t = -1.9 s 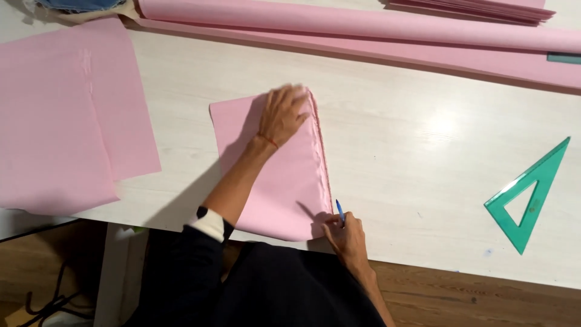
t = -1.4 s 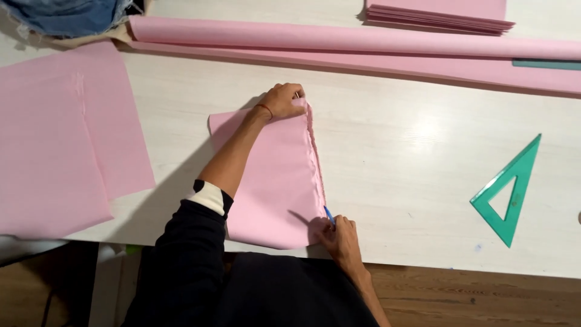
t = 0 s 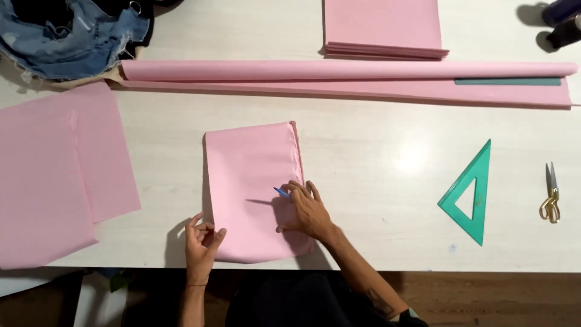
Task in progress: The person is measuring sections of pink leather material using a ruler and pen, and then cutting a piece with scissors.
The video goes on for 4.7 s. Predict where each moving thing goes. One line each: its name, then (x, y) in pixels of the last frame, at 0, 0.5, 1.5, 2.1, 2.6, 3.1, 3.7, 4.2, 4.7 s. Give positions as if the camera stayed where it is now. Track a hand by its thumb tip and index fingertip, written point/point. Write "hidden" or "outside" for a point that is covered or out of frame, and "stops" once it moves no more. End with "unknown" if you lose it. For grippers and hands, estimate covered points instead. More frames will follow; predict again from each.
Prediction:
folded pink leather piece: (254, 193) (264, 184) (275, 176) (284, 179) stops
blue pen: (283, 193) (301, 185) (380, 201) stops
gold-handled scissors: (551, 194) (551, 194) (551, 194) (551, 194) (551, 194) (562, 208) (577, 186) (356, 253) (331, 265)
left hand: (225, 232)/(203, 214) (231, 240)/(211, 227) (312, 239)/(307, 209) (321, 239)/(321, 232) (324, 255)/(322, 246) (324, 257)/(323, 247) (319, 260)/(317, 252) (323, 249)/(324, 235) (323, 251)/(319, 242)
right hand: (279, 236)/(286, 193) (288, 213)/(305, 190) (391, 217)/(404, 216) (572, 245)/outside (579, 240)/outside (577, 237)/outside (570, 223)/outside (386, 283)/(378, 291) (352, 289)/(343, 306)

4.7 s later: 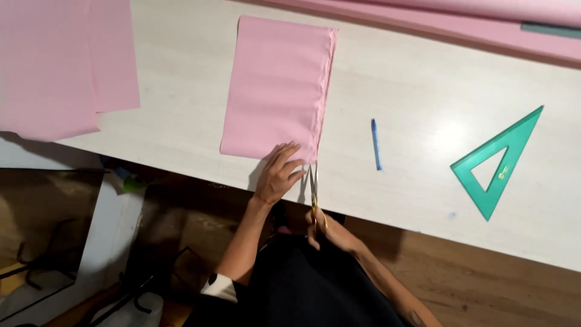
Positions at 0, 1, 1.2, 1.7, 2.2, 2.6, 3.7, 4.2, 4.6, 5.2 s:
folded pink leather piece: (278, 91) (275, 93) (274, 94) (275, 94) (276, 96) (277, 99) (280, 104) (280, 108) (281, 105) (280, 112)
gold-handled scissors: (314, 195) (315, 190) (316, 190) (316, 190) (319, 192) (321, 190) (324, 190) stops
left hand: (304, 173)/(302, 163) (307, 169)/(308, 164) (308, 169)/(308, 165) (308, 169)/(308, 165) (311, 171)/(310, 169) (311, 175)/(311, 172) (310, 183)/(311, 178) (313, 189)/(313, 183) (312, 189)/(313, 183) (310, 194)/(309, 191)
right hand: (321, 208)/(311, 225) (310, 199)/(305, 213) (311, 199)/(306, 213) (310, 202)/(309, 215) (315, 199)/(309, 214) (313, 202)/(312, 216) (318, 199)/(314, 213) (321, 195)/(316, 212) (319, 196)/(316, 211) (322, 191)/(313, 209)

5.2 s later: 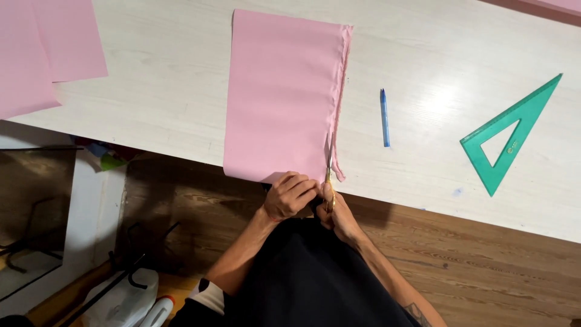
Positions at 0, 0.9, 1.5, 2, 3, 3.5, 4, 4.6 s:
folded pink leather piece: (284, 100) (280, 102) (281, 98) (277, 99) (280, 101) (281, 105) (283, 105) (283, 113)
gold-handled scissors: (328, 173) (329, 168) (327, 161) (325, 157) (330, 151) (331, 148) (335, 141) (335, 135)
left hand: (316, 190)/(315, 186) (326, 188)/(334, 163) (333, 202)/(326, 164) (332, 201)/(328, 165) (331, 206)/(327, 171) (330, 212)/(326, 177) (329, 216)/(325, 181) (328, 223)/(324, 190)
right hand: (328, 184)/(317, 202) (329, 179)/(318, 193) (324, 173)/(320, 189) (323, 168)/(318, 185) (326, 161)/(314, 176) (329, 158)/(319, 174) (331, 151)/(324, 170) (336, 145)/(325, 160)

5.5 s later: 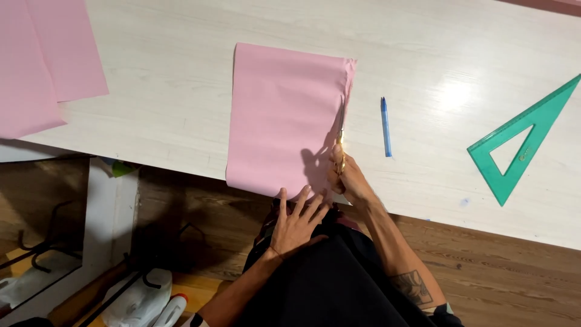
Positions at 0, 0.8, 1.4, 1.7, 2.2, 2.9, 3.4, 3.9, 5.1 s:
folded pink leather piece: (287, 125) (284, 125) (284, 131) (282, 136) (284, 139) (286, 142) (286, 144) (275, 121) (297, 97)
gold-handled scissors: (341, 136) (340, 131) (339, 131) (340, 131) (343, 127) (346, 119) (347, 116) (433, 119) (454, 143)
thin pink leather strip: hidden hidden hidden hidden hidden hidden hidden (339, 123) (385, 241)
left hand: (329, 239)/(326, 206) (334, 195)/(331, 164) (335, 214)/(331, 175) (332, 218)/(319, 189) (333, 225)/(326, 189) (332, 229)/(326, 193) (332, 230)/(332, 191) (328, 184)/(331, 146) (373, 245)/(374, 241)
right hand: (341, 144)/(327, 162) (342, 136)/(321, 158) (336, 141)/(331, 162) (340, 140)/(324, 158) (347, 141)/(331, 152) (346, 129)/(337, 150) (342, 125)/(339, 145) (416, 134)/(406, 144) (392, 251)/(383, 234)

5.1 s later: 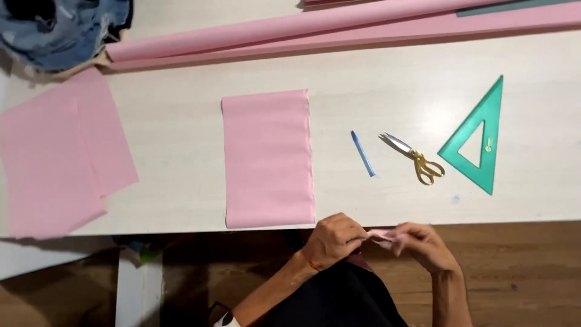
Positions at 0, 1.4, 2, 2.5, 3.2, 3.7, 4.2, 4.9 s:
thin pink leather strip: (381, 237) (540, 276) (536, 286) hidden hidden hidden hidden hidden
left hand: (365, 240)/(366, 236) (577, 265)/outside outside outside outside unknown
right hand: (395, 248)/(384, 235) (557, 262)/(554, 272) (549, 284)/(546, 281) (577, 203)/(564, 195) outside unknown

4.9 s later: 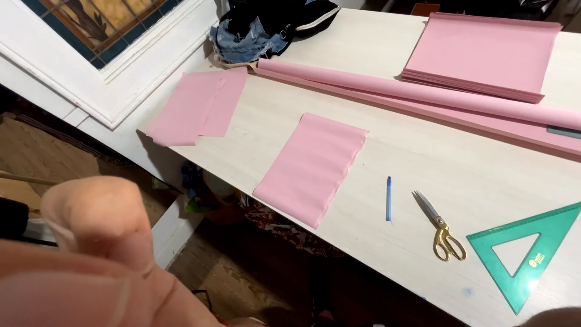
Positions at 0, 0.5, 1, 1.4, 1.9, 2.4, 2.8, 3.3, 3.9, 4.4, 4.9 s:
folded pink leather piece with rough edge: (186, 109) (186, 109) (186, 109) (186, 109) (186, 109) (146, 95) (130, 83) (155, 91) (120, 58) (161, 82) (238, 131)
left hand: (178, 111)/(172, 94) (181, 216)/(177, 192) outside/(33, 282) (146, 171)/(141, 159) (223, 162)/(223, 160) (181, 145)/(182, 138) (178, 129)/(171, 120) (183, 130)/(180, 124) (149, 104)/(154, 99) (182, 146)/(196, 132) (255, 152)/(248, 155)
right hand: (520, 186)/(509, 175) (486, 194)/(480, 187) unknown

